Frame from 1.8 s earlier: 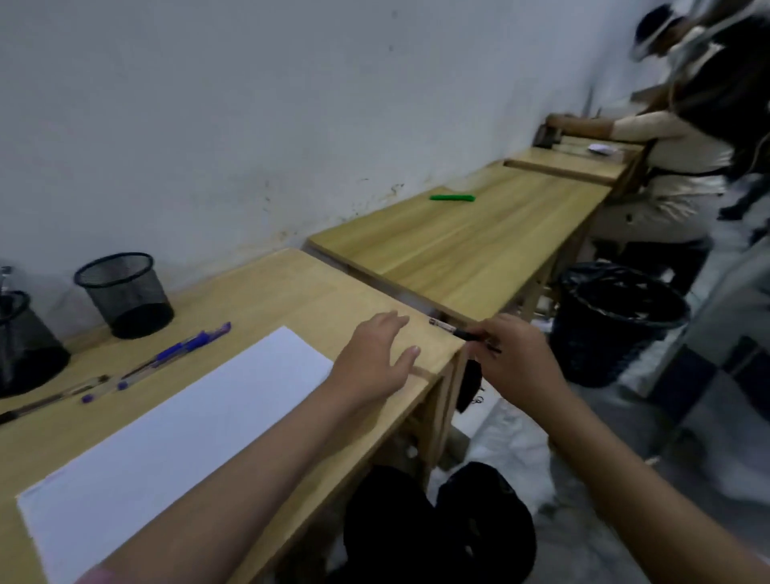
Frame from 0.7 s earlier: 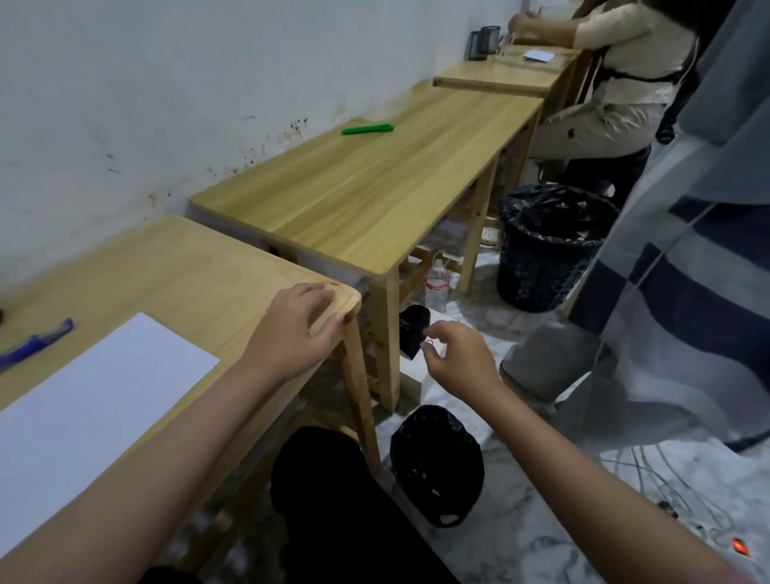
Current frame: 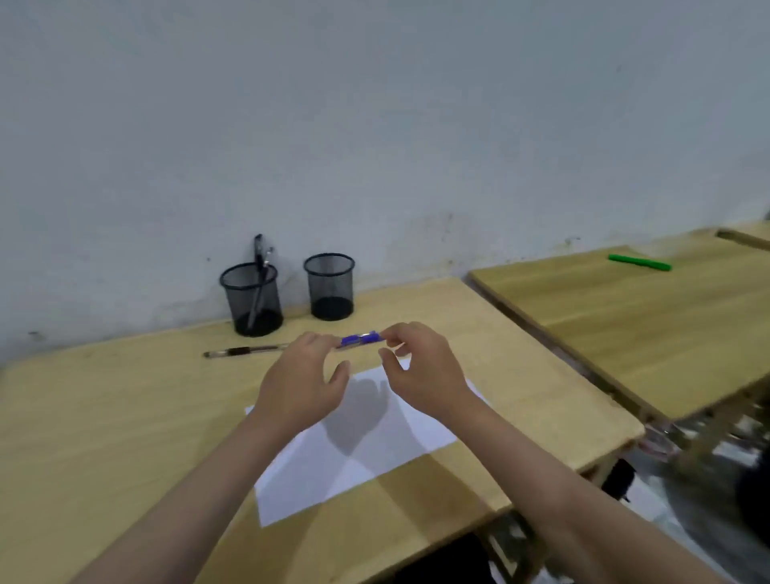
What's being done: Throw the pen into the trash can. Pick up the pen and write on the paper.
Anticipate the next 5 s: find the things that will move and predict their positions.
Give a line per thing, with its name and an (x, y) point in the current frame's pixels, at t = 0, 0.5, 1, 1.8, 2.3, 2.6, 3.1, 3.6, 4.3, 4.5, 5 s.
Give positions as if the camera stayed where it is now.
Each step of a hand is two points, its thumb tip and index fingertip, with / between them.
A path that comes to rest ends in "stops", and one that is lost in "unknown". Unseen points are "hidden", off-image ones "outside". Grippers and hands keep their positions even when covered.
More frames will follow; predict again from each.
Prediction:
black pen with clear barrel: (255, 349) (253, 347) (252, 361) (252, 333) (289, 306) (385, 234) (358, 274) (337, 334) (319, 362) stops
black pen cap: (215, 354) (214, 349) (217, 367) (213, 353) (227, 337) (112, 361) (209, 397) (207, 397) stops
left hand: (346, 362)/(341, 337) (206, 403)/(187, 387) (208, 402)/(191, 389) (222, 357)/(217, 341) (232, 335)/(240, 324) (109, 369)/(123, 363) (210, 395)/(209, 379) (243, 415)/(239, 387) (268, 451)/(262, 403) (271, 452)/(271, 408) (275, 456)/(280, 414)
right hand: (384, 351)/(381, 338) (262, 345)/(254, 339) (258, 345)/(248, 337) (259, 323)/(256, 322) (260, 307)/(260, 315) (355, 222)/(350, 240) (323, 271)/(324, 273) (300, 339)/(310, 346) (290, 373)/(303, 376) stops

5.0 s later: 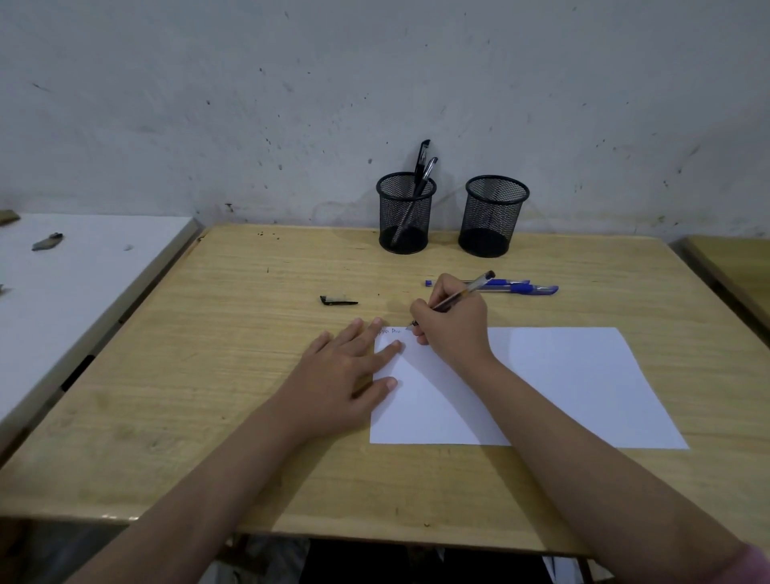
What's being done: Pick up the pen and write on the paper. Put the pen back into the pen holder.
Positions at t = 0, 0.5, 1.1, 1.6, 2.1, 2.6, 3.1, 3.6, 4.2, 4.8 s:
black pen with clear barrel: (452, 300) (453, 299) (459, 298) (477, 291) (469, 288) (455, 273) (447, 274) (441, 244) (446, 132) (427, 178)
black pen cap: (338, 301) (338, 301) (338, 301) (338, 301) (356, 298) (371, 279) (380, 279) (386, 243) (474, 84) (438, 152)
left hand: (391, 380)/(403, 339) (392, 379)/(403, 339) (391, 378)/(402, 338) (367, 339)/(368, 306) (348, 300)/(353, 294) (379, 282)/(380, 272) (381, 283)/(389, 272) (384, 245)/(397, 237) (402, 206)/(371, 169) (406, 198)/(379, 183)
right hand: (421, 303)/(435, 311) (421, 305)/(436, 312) (427, 306)/(443, 311) (435, 285)/(447, 294) (416, 277)/(432, 284) (410, 277)/(414, 272) (407, 276)/(410, 265) (419, 252)/(428, 231) (452, 127)/(475, 68) (428, 172)/(440, 134)

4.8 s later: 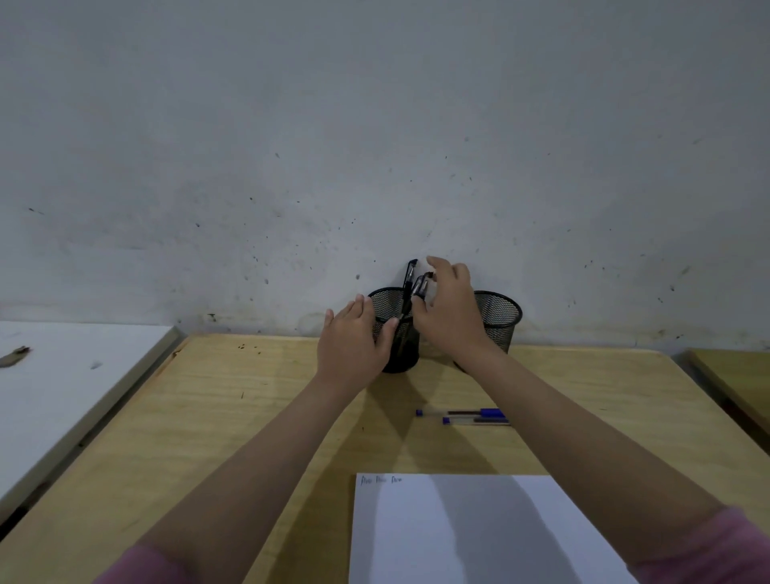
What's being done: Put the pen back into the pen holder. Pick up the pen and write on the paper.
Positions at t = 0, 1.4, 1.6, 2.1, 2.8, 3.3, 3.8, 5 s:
blue pen with clear barrel: (491, 420) (501, 419) (483, 410) (468, 437) (624, 455) (535, 473) (508, 452) (470, 458)
blue pen cap: hidden hidden (519, 437) (403, 479) (293, 427) (333, 452) (317, 454) (317, 454)
left hand: (392, 320)/(366, 300) (374, 478)/(357, 441) (379, 477)/(359, 435) (430, 471)/(422, 439) (294, 421)/(300, 408) (323, 440)/(331, 419) (403, 573)/(386, 475) outside/(387, 496)
right hand: (415, 293)/(426, 256) (521, 417)/(512, 408) (504, 423)/(497, 414) (438, 437)/(440, 432) (522, 408)/(526, 409) (473, 446)/(471, 455) (456, 445)/(461, 450) (431, 450)/(450, 467)

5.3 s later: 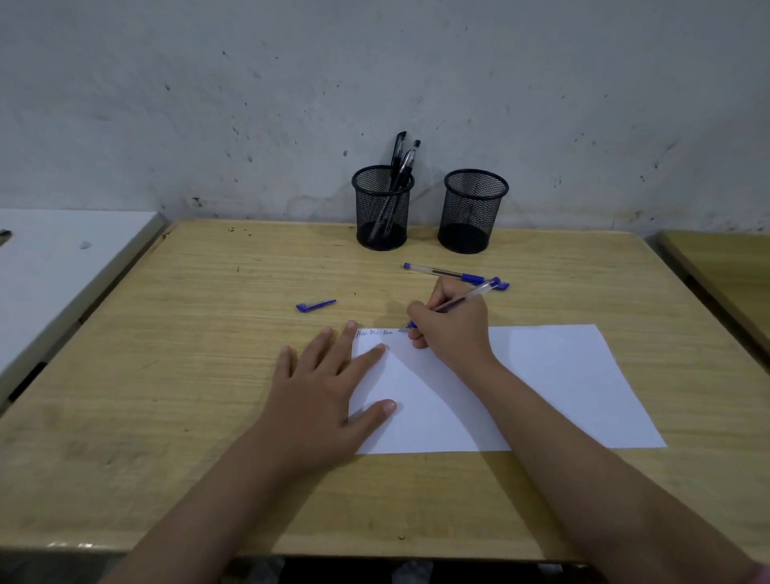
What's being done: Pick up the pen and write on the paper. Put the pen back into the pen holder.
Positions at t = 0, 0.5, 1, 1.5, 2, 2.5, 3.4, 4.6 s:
blue pen with clear barrel: (454, 302) (453, 303) (459, 303) (484, 299) (471, 302) (481, 278) (466, 291) (519, 133)
blue pen cap: (315, 306) (315, 306) (315, 306) (315, 306) (322, 301) (367, 282) (358, 293) (539, 101)
left hand: (389, 400)/(379, 337) (390, 398)/(378, 337) (390, 399)/(378, 338) (378, 386)/(365, 331) (316, 300)/(315, 299) (370, 284)/(368, 273) (367, 290)/(374, 277) (492, 184)/(457, 190)
right hand: (417, 309)/(433, 313) (417, 308)/(433, 313) (423, 307)/(441, 312) (440, 290)/(455, 299) (409, 289)/(425, 299) (431, 269)/(423, 264) (414, 273)/(403, 266) (510, 134)/(534, 97)

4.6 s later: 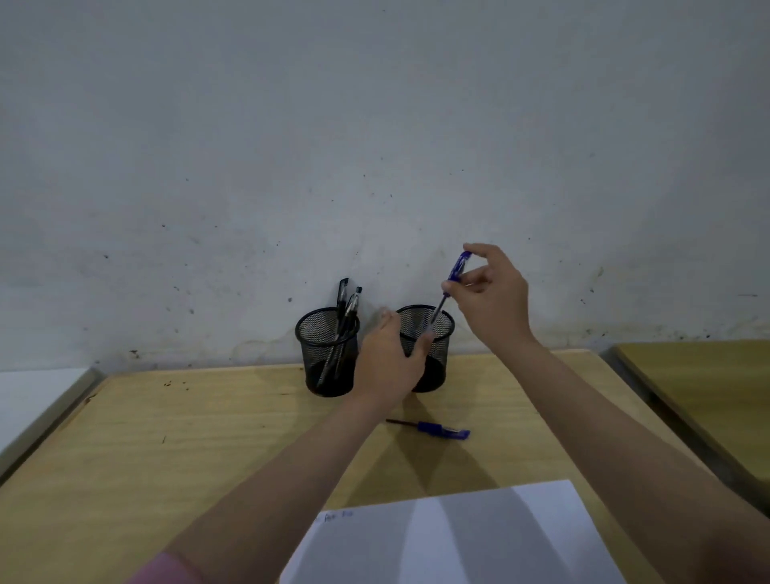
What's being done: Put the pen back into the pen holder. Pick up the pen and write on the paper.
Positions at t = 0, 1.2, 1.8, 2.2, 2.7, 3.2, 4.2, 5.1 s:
blue pen with clear barrel: (444, 297) (428, 346) stops
blue pen cap: (460, 265) (451, 320) stops
blue pen with clear barrel: (413, 425) (409, 423) (362, 434) (371, 480) (501, 503) (440, 531) (426, 492) (421, 492)
blue pen cap: (455, 434) hidden (318, 504) (292, 534) (194, 473) (264, 490) (252, 508) (252, 508)
left hand: (434, 329)/(403, 331) (286, 578)/(261, 468) (294, 541)/(270, 475) (313, 525)/(306, 492) (213, 484)/(215, 474) (265, 485)/(270, 468) outside/(336, 533) outside/(323, 539)
right hand: (445, 282)/(461, 249) (421, 426)/(419, 420) (346, 453)/(348, 430) (344, 484)/(339, 485) (412, 472)/(400, 478) (379, 505)/(374, 524) (374, 476)/(399, 501) (383, 495)/(398, 505)

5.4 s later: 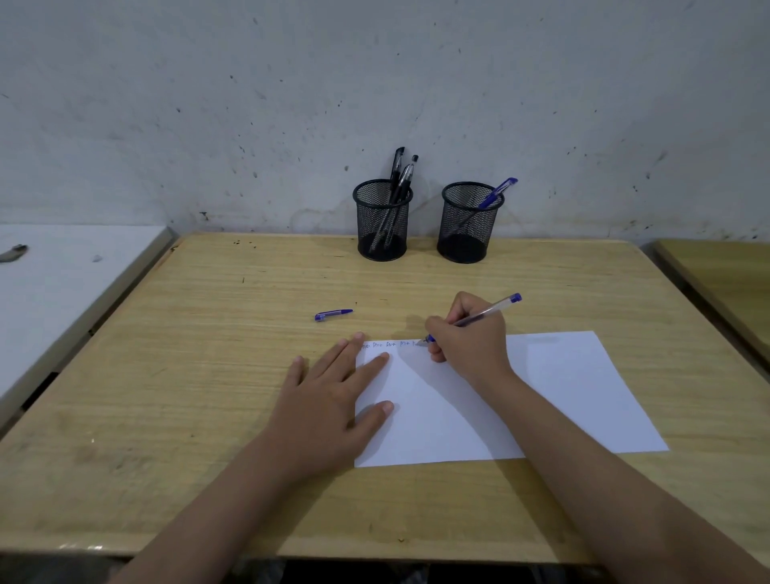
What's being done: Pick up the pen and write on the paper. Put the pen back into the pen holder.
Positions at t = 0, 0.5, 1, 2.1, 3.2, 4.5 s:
blue pen with clear barrel: (472, 319) (473, 320) (479, 321) (461, 272) (423, 269) (490, 206)
blue pen cap: (332, 314) (332, 314) (332, 314) (380, 285) (374, 269) (511, 185)
left hand: (387, 401)/(384, 345) (385, 402)/(384, 346) (388, 402)/(384, 344) (367, 294)/(372, 284) (384, 270)/(391, 255) (478, 202)/(448, 192)
right hand: (434, 324)/(448, 327) (438, 325)/(453, 330) (446, 321)/(462, 327) (432, 268)/(429, 270) (416, 249)/(429, 265) (497, 187)/(510, 176)

